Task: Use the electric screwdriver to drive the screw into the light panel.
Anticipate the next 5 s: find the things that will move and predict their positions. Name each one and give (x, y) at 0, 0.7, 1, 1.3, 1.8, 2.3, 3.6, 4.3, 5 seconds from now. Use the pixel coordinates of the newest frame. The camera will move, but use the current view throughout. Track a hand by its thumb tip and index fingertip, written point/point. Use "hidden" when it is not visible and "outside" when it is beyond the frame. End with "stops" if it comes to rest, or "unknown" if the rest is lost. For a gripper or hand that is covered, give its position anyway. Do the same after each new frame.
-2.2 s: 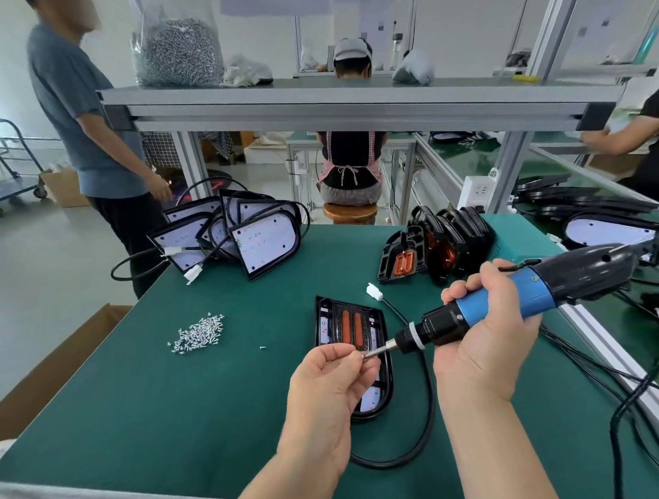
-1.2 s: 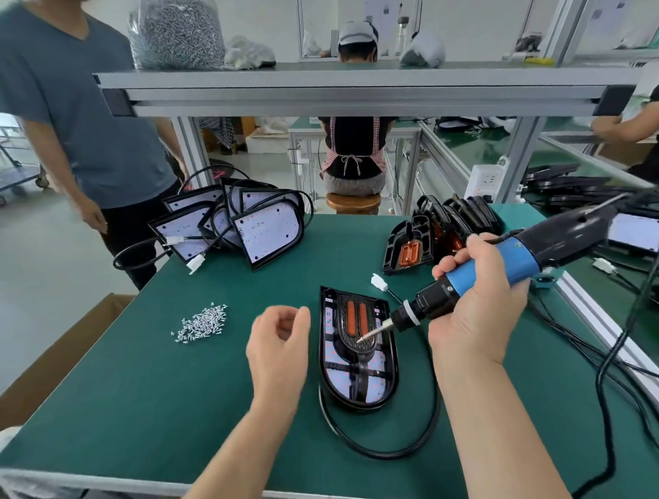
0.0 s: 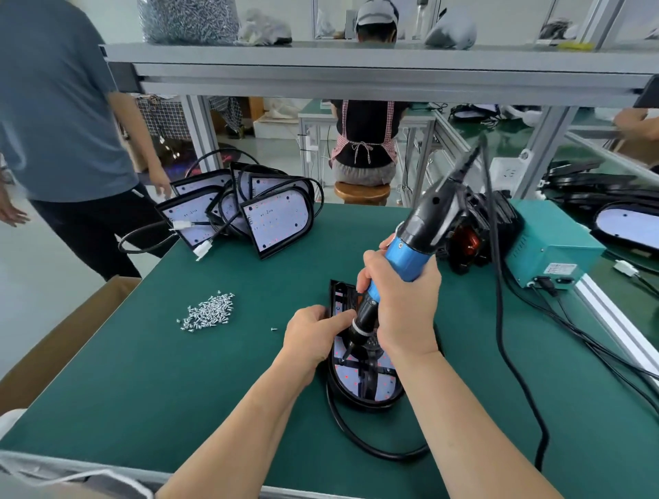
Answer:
blue and black electric screwdriver: (406, 259) (443, 242) (507, 291) (508, 333) (509, 336) (514, 313) (529, 303) (512, 271) (414, 205)
small silver screw: (273, 329) (273, 329) hidden hidden hidden (379, 317) (396, 337) (379, 314) (342, 289)
left hand: (357, 313)/(331, 325) (358, 308)/(335, 327) (291, 303)/(291, 313) (278, 324)/(277, 318) (286, 300)/(296, 301) (372, 323)/(376, 316) (384, 343)/(396, 338) (356, 316)/(330, 285) (372, 314)/(344, 311)
right hand: (367, 255)/(384, 251) (405, 223)/(419, 209) (502, 251)/(498, 259) (517, 297)/(506, 303) (516, 299)/(505, 305) (516, 277)/(514, 287) (512, 266)/(525, 275) (494, 239)/(506, 245) (389, 189)/(403, 193)

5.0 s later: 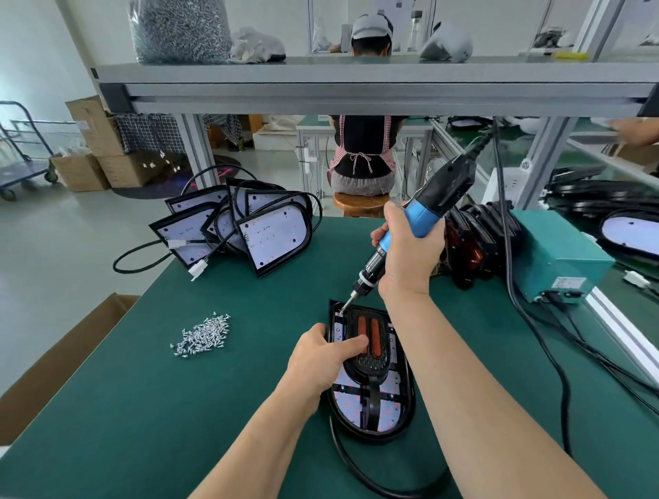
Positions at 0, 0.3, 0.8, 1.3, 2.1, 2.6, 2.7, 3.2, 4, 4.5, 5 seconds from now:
blue and black electric screwdriver: (414, 221) (407, 223) (390, 217) (375, 222) (512, 262) (538, 339) (533, 336) (508, 346) (507, 351) (518, 356) (518, 356)
left hand: (373, 337)/(344, 331) (369, 342)/(352, 337) (367, 342)/(352, 337) (370, 336)/(338, 324) (364, 340)/(349, 334) (364, 338)/(352, 333) (365, 338)/(351, 333) (364, 338)/(352, 333) (364, 338)/(352, 333) (364, 337)/(352, 331) (347, 324)/(351, 340)
right hand: (388, 206)/(402, 209) (380, 212)/(395, 213) (361, 210)/(378, 207) (343, 227)/(356, 219) (487, 235)/(497, 245) (527, 306)/(545, 326) (519, 308)/(531, 320) (499, 317)/(512, 335) (486, 338)/(521, 318) (431, 365)/(437, 361) (382, 360)/(383, 349)

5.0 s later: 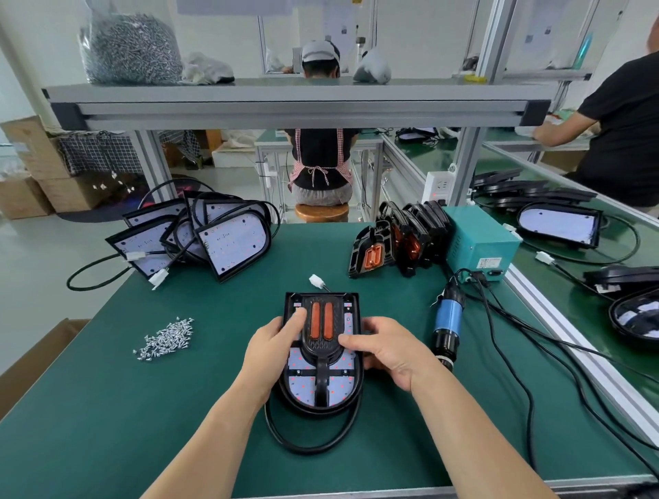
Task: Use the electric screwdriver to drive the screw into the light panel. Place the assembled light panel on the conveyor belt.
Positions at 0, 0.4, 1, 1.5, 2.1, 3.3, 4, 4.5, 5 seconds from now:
assembled light panel with orange strips: (321, 350) (365, 316) (591, 242) outside (657, 270) outside (556, 260) stops
left hand: (302, 310)/(309, 327) (265, 312)/(282, 325) (276, 318)/(283, 326) (275, 322)/(285, 329) (273, 318)/(286, 328) (286, 320)/(292, 328) (288, 321)/(297, 333) (292, 325)/(296, 334) (218, 241)/(174, 225)
right hand: (337, 340)/(338, 331) (368, 316)/(369, 301) (535, 262)/(536, 250) (632, 277)/outside (627, 285)/outside (629, 292)/outside (503, 293)/(541, 271) (341, 331)/(339, 311) (337, 335)/(328, 324)

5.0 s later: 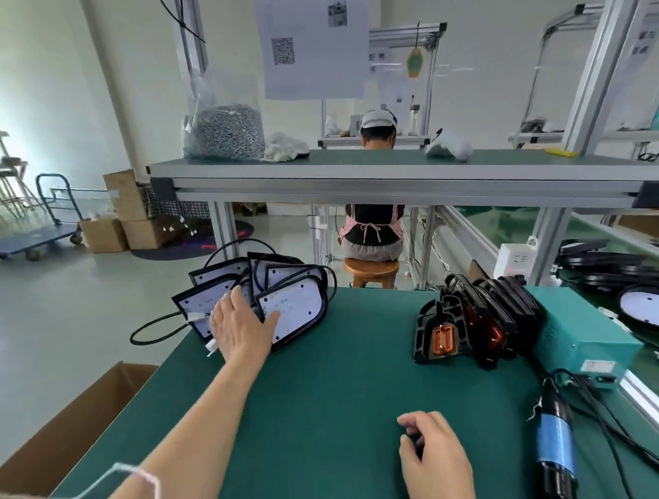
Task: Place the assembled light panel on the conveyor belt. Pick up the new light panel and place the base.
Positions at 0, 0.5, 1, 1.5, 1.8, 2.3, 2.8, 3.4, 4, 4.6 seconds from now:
white LED light panel with black rim and cable: (292, 308) (300, 316) (313, 335) (349, 458) (354, 496) (390, 446) (376, 452) stops
black base frame with orange strips: (441, 331) (441, 331) (441, 331) (441, 331) (441, 331) (441, 331) (441, 331) (441, 331) (446, 337) (481, 316)
left hand: (276, 310)/(236, 290) (269, 300)/(261, 315) (280, 321)/(271, 329) (331, 391)/(325, 393) (347, 414)/(343, 417) (363, 368)/(344, 349) (358, 453)/(355, 428) (351, 451)/(331, 380) stops
right hand: (403, 441)/(393, 425) (400, 441)/(392, 426) (403, 434)/(393, 422) (422, 412)/(429, 382) (370, 438)/(370, 428) (416, 420)/(423, 433) (405, 433)/(426, 452) (485, 363)/(454, 323) (475, 356)/(462, 337) (534, 333)/(513, 308)

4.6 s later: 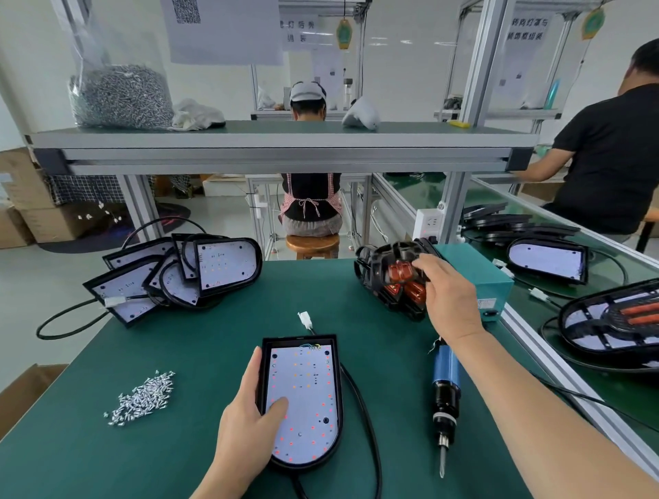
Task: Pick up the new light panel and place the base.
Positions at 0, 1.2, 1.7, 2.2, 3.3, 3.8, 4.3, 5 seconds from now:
white LED light panel with black rim and cable: (301, 401) (303, 399) (304, 407) (304, 409) (300, 407) (317, 414) stops
black base frame with orange strips: (391, 271) (364, 275) (306, 380) (302, 381) (312, 401) stops
left hand: (281, 401)/(263, 344) (278, 378)/(266, 350) (257, 365)/(269, 353) (260, 367)/(267, 355) (270, 407)/(289, 362) (245, 381)/(254, 394) (102, 409)/(97, 415) (84, 428)/(95, 420)
right hand: (434, 281)/(418, 262) (413, 258)/(413, 256) (338, 322)/(333, 331) (335, 322)/(333, 346) (373, 412)/(355, 373) (349, 385)/(351, 369) (349, 380)/(357, 363) (428, 369)/(464, 370)

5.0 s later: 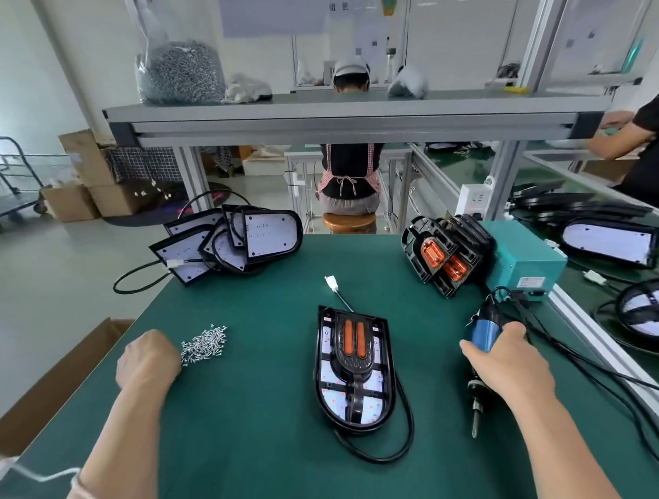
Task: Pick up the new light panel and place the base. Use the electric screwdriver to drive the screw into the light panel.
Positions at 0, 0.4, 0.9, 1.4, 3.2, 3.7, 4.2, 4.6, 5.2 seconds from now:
blue and black electric screwdriver: (484, 345) (484, 336) (484, 327) (460, 284) (474, 276) (477, 268) (479, 261) (447, 247) (433, 249)
small silver screw: hidden hidden hidden (337, 344) (359, 351) (366, 338) (366, 328) (384, 325) (376, 326)
left hand: (156, 365)/(164, 361) (200, 332)/(207, 327) (278, 332)/(279, 318) (329, 337)/(331, 335) (357, 359)/(362, 355) (359, 344)/(366, 337) (337, 329)/(315, 303) (358, 341)/(341, 336) (356, 340)/(341, 332)
right hand: (466, 341)/(504, 345) (464, 340)/(482, 354) (492, 303)/(470, 310) (442, 257)/(438, 253) (473, 235)/(469, 251) unknown

